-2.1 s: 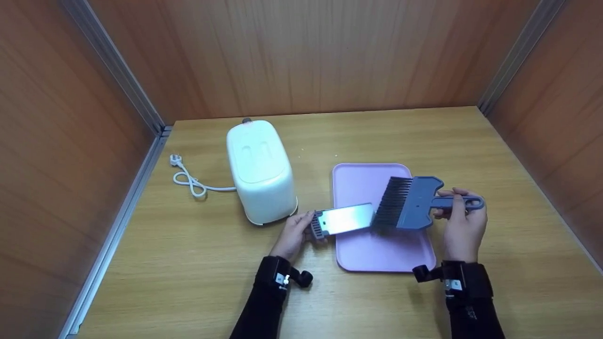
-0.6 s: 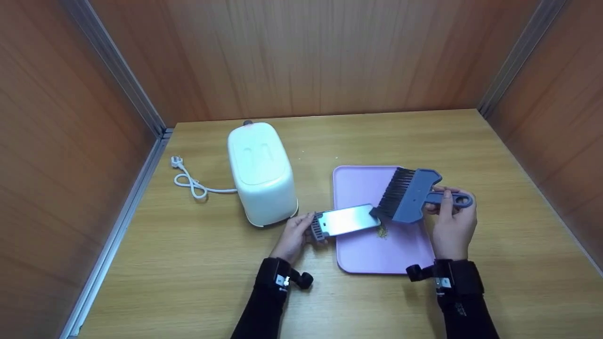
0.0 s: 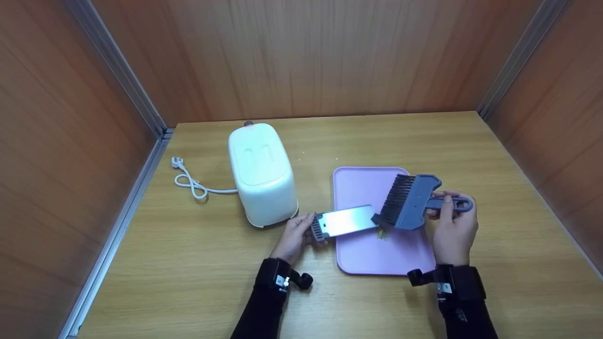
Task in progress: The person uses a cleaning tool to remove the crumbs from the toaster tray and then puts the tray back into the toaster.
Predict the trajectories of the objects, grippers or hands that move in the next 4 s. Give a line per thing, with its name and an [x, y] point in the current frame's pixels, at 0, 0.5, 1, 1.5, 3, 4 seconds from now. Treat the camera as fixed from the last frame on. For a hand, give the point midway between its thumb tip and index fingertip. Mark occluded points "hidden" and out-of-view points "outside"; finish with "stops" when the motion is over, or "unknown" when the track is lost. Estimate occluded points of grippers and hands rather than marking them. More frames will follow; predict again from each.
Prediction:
right hand: [443, 195] [444, 194] [438, 187] [445, 184] [447, 195] [456, 189]

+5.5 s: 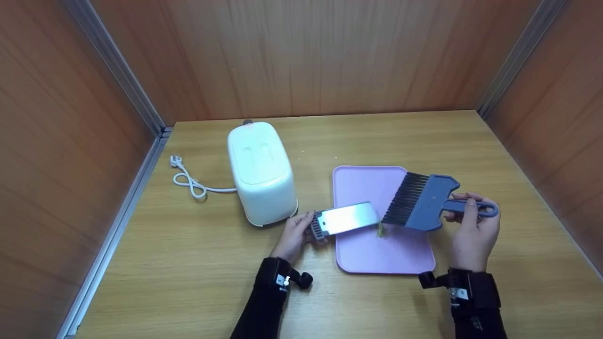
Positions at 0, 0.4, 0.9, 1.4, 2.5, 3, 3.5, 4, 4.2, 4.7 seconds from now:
blue hand brush with black bristles: [431, 202] [449, 194] [470, 188] [464, 197] hidden [461, 203] stops
right hand: [468, 198] [483, 202] [497, 200] [486, 209] unknown

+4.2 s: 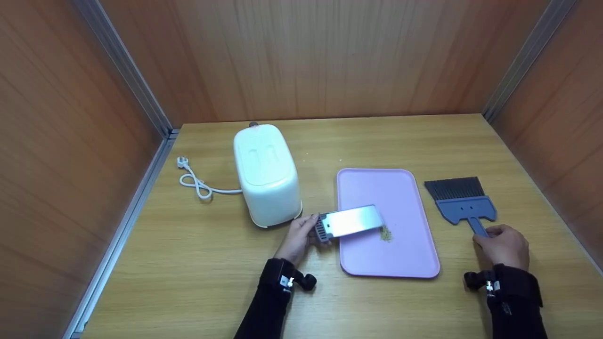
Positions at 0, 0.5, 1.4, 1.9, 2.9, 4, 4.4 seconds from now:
metal toaster crumb tray: [350, 221] [349, 220] [349, 210] [349, 201] [354, 201] [354, 210] [352, 210]
left hand: [319, 218] [318, 218] [320, 213] [330, 217] [322, 226] [225, 166] [236, 151]
right hand: [478, 235] [478, 231] [369, 237] [350, 223] [359, 219] [361, 226] [360, 226]

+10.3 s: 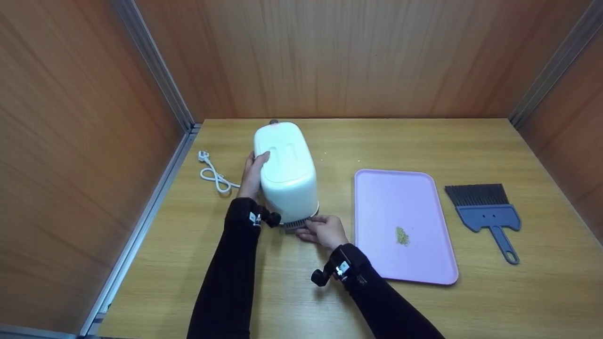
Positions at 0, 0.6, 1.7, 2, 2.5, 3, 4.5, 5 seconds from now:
right hand: [302, 221] [302, 221] [306, 209] stops

